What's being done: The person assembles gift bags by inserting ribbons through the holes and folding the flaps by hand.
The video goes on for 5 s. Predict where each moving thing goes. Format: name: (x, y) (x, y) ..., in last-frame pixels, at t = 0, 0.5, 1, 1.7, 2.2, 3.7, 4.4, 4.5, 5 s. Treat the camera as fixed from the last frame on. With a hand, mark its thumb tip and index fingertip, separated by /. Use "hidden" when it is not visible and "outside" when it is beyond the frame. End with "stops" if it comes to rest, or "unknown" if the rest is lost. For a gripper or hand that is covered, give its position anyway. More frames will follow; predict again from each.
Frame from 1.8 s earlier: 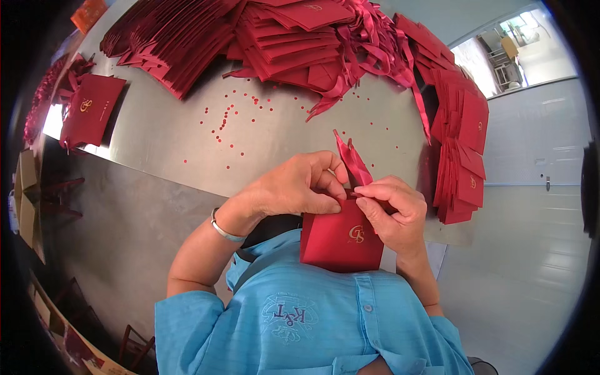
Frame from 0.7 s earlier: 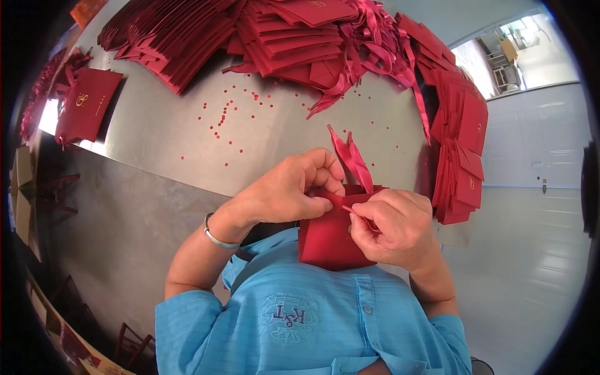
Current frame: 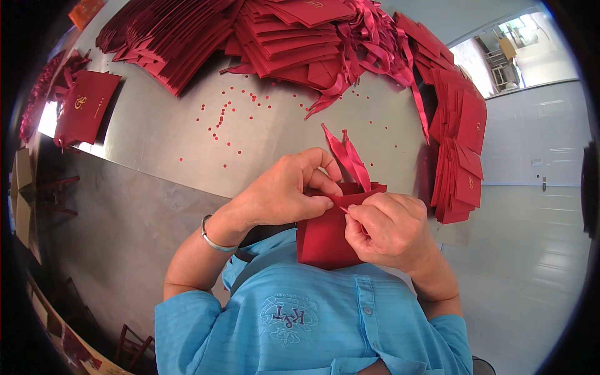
red paper gift bag with gold logo: (329, 232) (333, 231) (332, 230) (325, 231) (318, 237) (357, 237) (365, 237) (366, 237) (361, 235)
pink satin ribbon: (347, 211) (360, 207) (356, 211) (346, 211) hidden (363, 224) (355, 244) (353, 245) (348, 243)
left hand: (325, 207)/(334, 178) (331, 211)/(336, 185) (329, 203)/(332, 182) (331, 197)/(334, 179) (339, 193)/(335, 178) (335, 200)/(351, 184) (327, 223)/(350, 226) (326, 227)/(350, 229) (327, 243)/(342, 235)
right hand: (360, 211)/(360, 213) (365, 203)/(366, 200) (361, 206)/(363, 206) (354, 210)/(359, 216) (344, 209)/(347, 209) (369, 175)/(361, 160) (347, 205)/(319, 186) (346, 205)/(319, 188) (341, 196)/(325, 183)

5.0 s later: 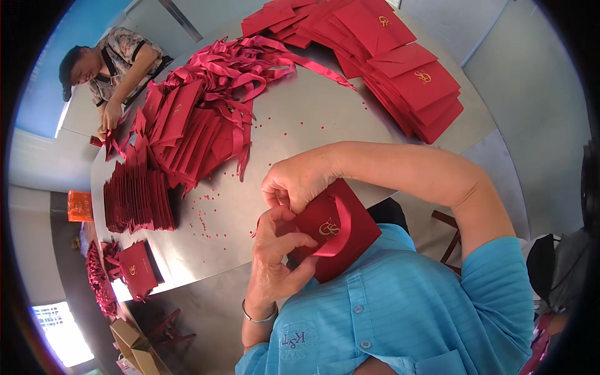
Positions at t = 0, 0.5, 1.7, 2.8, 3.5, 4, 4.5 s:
red paper gift bag with gold logo: (334, 232) (333, 231) (333, 231) (334, 235) (342, 234) (335, 224) (321, 228)
pink satin ribbon: (337, 240) (324, 236) (324, 227) (316, 209) (322, 213) (299, 203) (291, 210)
left hand: (308, 257)/(311, 245) (313, 264)/(307, 254) (316, 253)/(293, 226) (285, 250)/(283, 246) (296, 197)/(303, 190) (268, 168)/(275, 162) (233, 189)/(253, 174)
right hand: (299, 213)/(282, 213) (295, 214)/(283, 208) (289, 194)/(280, 188) (349, 201)/(352, 181) (356, 195)/(354, 177) (346, 187)/(344, 172) (335, 190)/(334, 175)

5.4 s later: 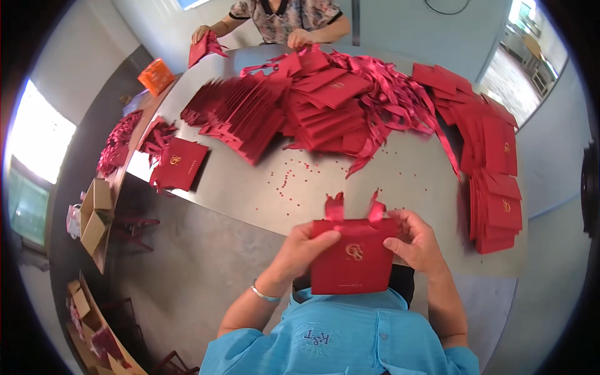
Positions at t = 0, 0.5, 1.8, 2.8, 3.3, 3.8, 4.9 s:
red paper gift bag with gold logo: (352, 256) (153, 157) (179, 163) (190, 152) (192, 151) (185, 151) (186, 152)
pink satin ribbon: (351, 228) (128, 153) hidden hidden hidden hidden hidden
folded red paper gift bag with gold logo: (502, 201) (502, 201) (502, 201) (502, 201) (502, 201) (502, 201) (513, 192)
left hand: (333, 232)/(338, 226) (132, 164)/(131, 159) (190, 171)/(165, 184) (198, 167)/(177, 178) (189, 167)/(168, 182) (184, 169)/(165, 181) (181, 170)/(160, 181)
right hand: (388, 238)/(390, 216) (413, 208)/(412, 203) (406, 209)/(407, 203) (415, 205)/(414, 202) (410, 205)/(409, 202) (433, 210)/(438, 202) (517, 231)/(522, 219)

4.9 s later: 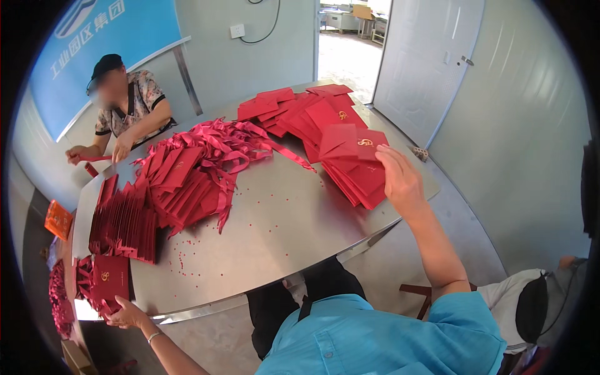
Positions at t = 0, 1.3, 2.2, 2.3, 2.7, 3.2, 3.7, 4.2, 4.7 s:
folded red paper gift bag with gold logo: (354, 143) (263, 232) (257, 241) (258, 241) (253, 239) (255, 255) (263, 280) (258, 286) (261, 294)
left hand: (115, 297)/(106, 314) (288, 267)/(270, 252) (250, 245)/(250, 237) (250, 246)/(251, 238) (246, 249)/(244, 240) (256, 274)/(253, 265) (252, 297)/(255, 289) (242, 287)/(238, 277) (251, 292)/(246, 287)
right hand: (385, 166)/(379, 155) (296, 234)/(291, 228) (279, 230)/(273, 227) (279, 231)/(273, 226) (275, 238)/(267, 220) (277, 272)/(260, 250) (300, 294)/(266, 265) (262, 255)/(251, 254) (264, 271)/(251, 264)

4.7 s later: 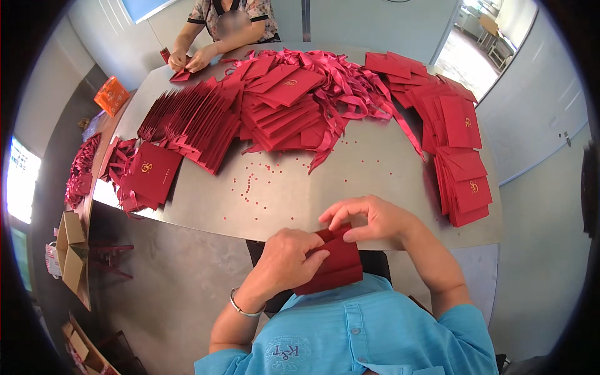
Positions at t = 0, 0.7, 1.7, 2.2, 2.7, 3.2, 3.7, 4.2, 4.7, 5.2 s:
folded red paper gift bag with gold logo: (333, 262) (317, 254) (324, 254) (326, 255) (322, 261) (318, 263) (318, 266) (321, 264) (318, 267) (317, 269)
pink satin ribbon: hidden (324, 152) (379, 178) (383, 184) (351, 208) (343, 216) (343, 220) (342, 217) (340, 220) (337, 223)
left hand: (320, 254)/(318, 247) (301, 238)/(301, 232) (311, 230)/(308, 225) (318, 227)/(322, 224) (312, 233)/(320, 229) (311, 235)/(321, 218) (314, 242)/(318, 225) (319, 239)/(306, 223) (319, 246)/(307, 226) (320, 247)/(310, 228)
right hand: (345, 239)/(335, 225) (353, 158)/(357, 158) (348, 178)/(346, 170) (340, 176)/(336, 171) (337, 218)/(333, 215) (330, 231)/(333, 215) (330, 230)/(336, 215) (332, 223)/(339, 213) (327, 230)/(335, 222) (325, 232)/(332, 224)

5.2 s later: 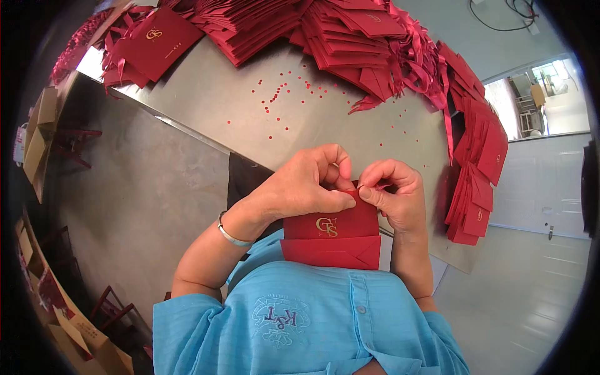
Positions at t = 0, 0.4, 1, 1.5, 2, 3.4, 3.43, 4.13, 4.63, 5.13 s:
folded red paper gift bag with gold logo: (331, 231) (337, 227) (330, 221) (331, 222) (334, 225) (360, 233) (361, 233) (355, 234) (354, 230) (342, 224)
pink satin ribbon: (377, 187) (380, 174) (378, 199) (364, 195) (364, 192) (391, 213) (392, 213) (365, 209) (356, 200) (367, 195)
left hand: (346, 205)/(343, 178) (348, 202)/(344, 177) (333, 191)/(341, 183) (338, 191)/(344, 187) (344, 192)/(349, 186) (365, 203)/(359, 190) (365, 204)/(360, 191) (356, 205)/(355, 195) (357, 200)/(355, 190) (350, 188)/(352, 179)
right hand: (358, 191)/(369, 185) (378, 183)/(378, 178) (374, 193)/(372, 189) (373, 195)/(374, 198) (378, 201)/(382, 210) (366, 186)/(348, 179) (367, 190)/(347, 182) (357, 157)/(355, 142) (363, 132)/(367, 123) (386, 195)/(384, 180)

